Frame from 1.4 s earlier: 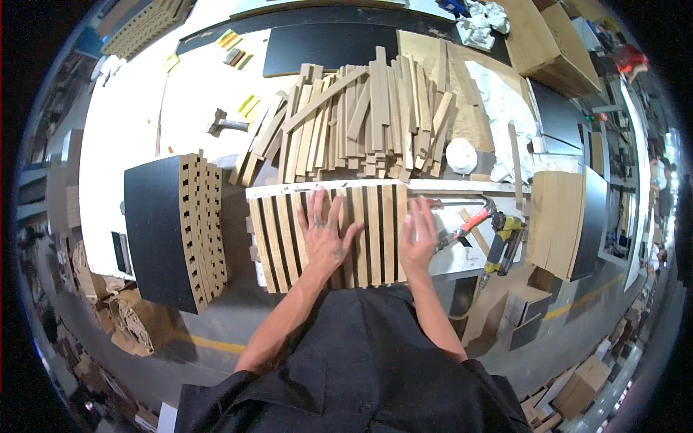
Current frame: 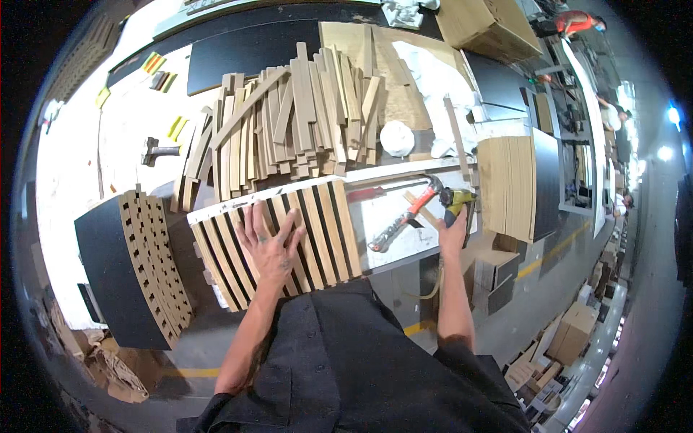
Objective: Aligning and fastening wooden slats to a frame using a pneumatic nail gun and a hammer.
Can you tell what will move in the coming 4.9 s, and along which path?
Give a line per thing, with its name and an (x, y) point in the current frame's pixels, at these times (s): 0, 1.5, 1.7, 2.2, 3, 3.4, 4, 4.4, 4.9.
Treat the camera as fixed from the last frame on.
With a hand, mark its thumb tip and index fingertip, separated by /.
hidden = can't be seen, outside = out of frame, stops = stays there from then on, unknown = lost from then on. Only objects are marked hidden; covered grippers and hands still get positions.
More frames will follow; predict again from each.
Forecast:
yellow pneumatic nail gun: (457, 206) (316, 207) (316, 206) (346, 214) (429, 232) (425, 236) (415, 234) (404, 240) (392, 257)
left hand: (305, 229)/(296, 211) (315, 234)/(307, 212) (316, 234)/(308, 213) (316, 230)/(307, 210) (338, 276)/(316, 279) (333, 272)/(319, 273) stops
right hand: (444, 221)/(467, 206) (321, 233)/(331, 223) (322, 230)/(330, 227) (347, 233)/(354, 228) (433, 246)/(436, 225) (433, 247)/(430, 227) (423, 246)/(420, 225) (414, 247)/(411, 234) (405, 266)/(399, 250)

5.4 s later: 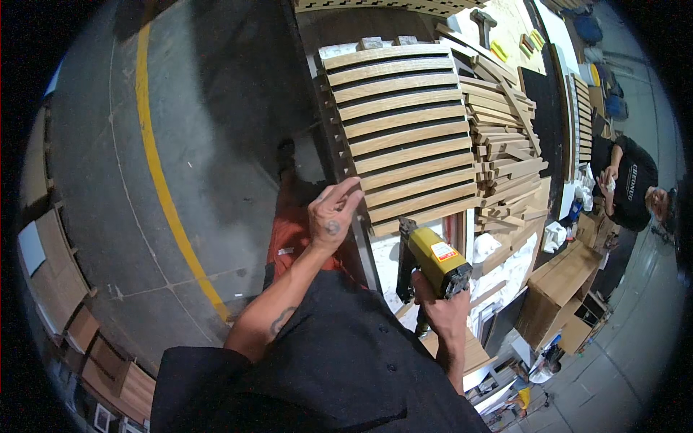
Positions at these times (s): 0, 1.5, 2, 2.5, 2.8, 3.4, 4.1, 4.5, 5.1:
yellow pneumatic nail gun: (433, 260) (404, 240) (404, 219) (406, 214) (405, 212) (412, 222) (427, 316) (434, 310) (429, 313)
claw hammer with orange handle: (409, 254) (409, 254) (409, 254) (409, 254) (409, 254) (409, 254) (409, 254) (409, 254) (420, 282)
left hand: (359, 195)/(355, 179) (357, 194)/(353, 181) (362, 196)/(359, 182) (364, 196)/(362, 181) (364, 196)/(362, 179) (363, 195)/(357, 177) (342, 170)/(336, 160) (355, 185)/(388, 145) (403, 124)/(429, 104)
right hand: (415, 278)/(424, 260) (389, 259)/(398, 242) (388, 235)/(392, 217) (389, 231)/(396, 217) (389, 230)/(398, 217) (399, 243)/(406, 232) (418, 317)/(423, 323) (421, 301)/(434, 310) (422, 259)/(423, 282)

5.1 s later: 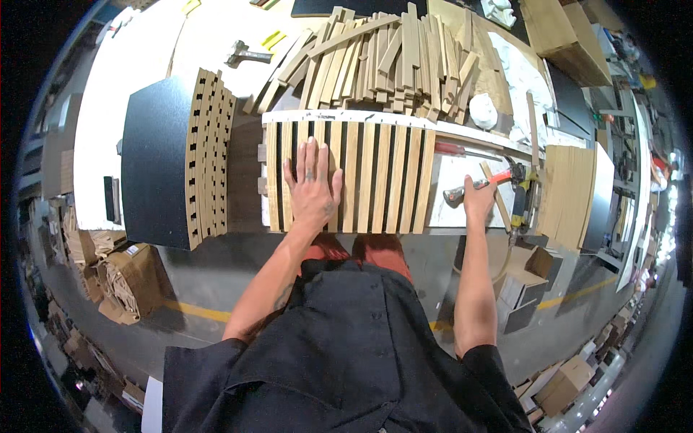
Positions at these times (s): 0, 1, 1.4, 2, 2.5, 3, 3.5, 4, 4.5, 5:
left hand: (337, 173)/(323, 146) (338, 175)/(325, 149) (340, 179)/(328, 151) (342, 179)/(329, 150) (342, 179)/(330, 151) (348, 202)/(344, 173) (373, 225)/(351, 197) (369, 200)/(350, 185) (371, 197)/(353, 191) (344, 213)/(339, 216)
right hand: (468, 176)/(491, 180) (354, 260)/(375, 231) (363, 258)/(370, 243) (357, 259)/(372, 238) (352, 259)/(373, 235) (411, 253)/(413, 257) (403, 227)/(417, 217) (406, 224)/(419, 207) (407, 222)/(420, 205) (418, 218)/(424, 214)

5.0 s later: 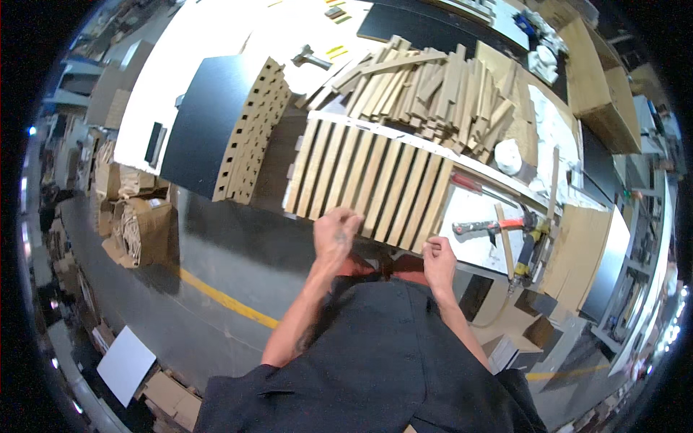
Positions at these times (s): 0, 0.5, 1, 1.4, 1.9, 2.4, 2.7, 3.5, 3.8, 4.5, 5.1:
claw hammer with orange handle: (500, 225) (500, 225) (500, 225) (500, 225) (500, 225) (500, 225) (497, 225) (553, 205) (348, 198) (471, 183) (522, 213)
slatted wooden panel: (368, 183) (368, 183) (370, 185) (368, 184) (359, 175) (376, 161) (383, 179) (339, 172) (271, 178) (308, 171) (354, 155)
left hand: (358, 217)/(352, 219) (332, 204)/(308, 183) (308, 190)/(296, 191) (310, 194)/(298, 191) (291, 195)/(273, 176) (294, 170)/(329, 146) (297, 185)/(307, 168) (270, 176)/(263, 163) (266, 173)/(263, 159) (279, 178)/(258, 151) (355, 172)/(406, 141)
right hand: (426, 244)/(433, 242) (418, 236)/(431, 226) (431, 183)/(439, 176) (431, 179)/(436, 177) (447, 187)/(450, 179) (394, 225)/(394, 214) (485, 217)/(502, 227) (517, 232)/(516, 198) (383, 231)/(392, 194) (463, 221)/(479, 193) (506, 234)/(520, 214)

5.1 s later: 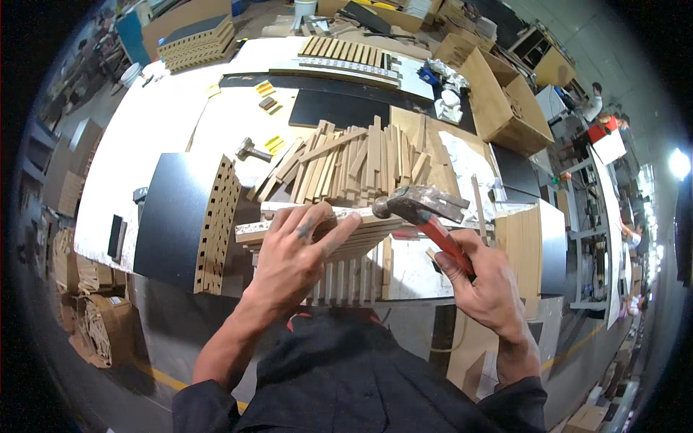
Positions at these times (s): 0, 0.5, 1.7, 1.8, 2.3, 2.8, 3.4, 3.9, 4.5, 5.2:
claw hammer with orange handle: (442, 238) (454, 221) (543, 240) (513, 228) (270, 256) (458, 210) (323, 243) (293, 248) (314, 264) (498, 243)
slatted wooden panel: (330, 233) (336, 231) (360, 228) (360, 228) (288, 253) (322, 245) (314, 241) (300, 248) (303, 248) (344, 238)
left hand: (323, 246)/(357, 216) (320, 237)/(361, 210) (235, 231)/(229, 213) (256, 248)/(263, 235) (261, 252)/(245, 233) (273, 246)/(278, 225) (274, 239)/(269, 223) (277, 242)/(277, 221) (277, 246)/(275, 225) (349, 249)/(402, 226)
right hand: (439, 256)/(446, 240) (439, 247)/(445, 236) (489, 233)/(487, 226) (474, 221)/(470, 197) (347, 240)/(310, 212) (433, 205)/(432, 185) (370, 263)/(364, 233) (359, 263)/(358, 240) (365, 261)/(367, 239) (465, 248)/(464, 241)

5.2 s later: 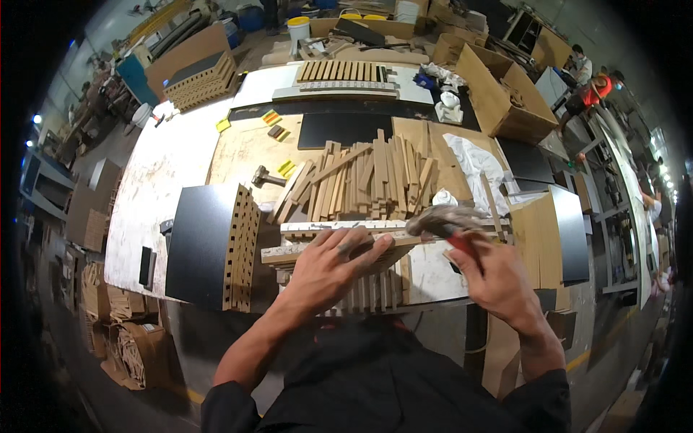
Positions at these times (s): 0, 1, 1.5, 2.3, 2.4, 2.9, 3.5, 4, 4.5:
claw hammer with orange handle: (463, 246) (459, 274) (464, 277) (402, 268) (400, 266) (403, 272) (401, 271) (391, 267) (448, 262)
slatted wooden panel: (346, 255) (362, 246) (348, 255) (378, 241) (375, 240) (380, 242) (380, 244) (367, 249) (373, 256)
left hand: (354, 265)/(396, 238) (337, 241)/(372, 210) (353, 250)/(375, 218) (371, 241)/(392, 205) (368, 240)/(390, 207) (368, 241)/(390, 206) (367, 240)/(384, 207) (361, 237)/(375, 203) (335, 236)/(342, 196)
right hand: (457, 251)/(458, 244) (456, 279)/(461, 268) (456, 266)/(450, 264) (409, 256)/(389, 252) (409, 255)/(386, 252) (412, 255)/(393, 256) (408, 254)/(396, 264) (397, 248)/(386, 264) (441, 259)/(443, 256)

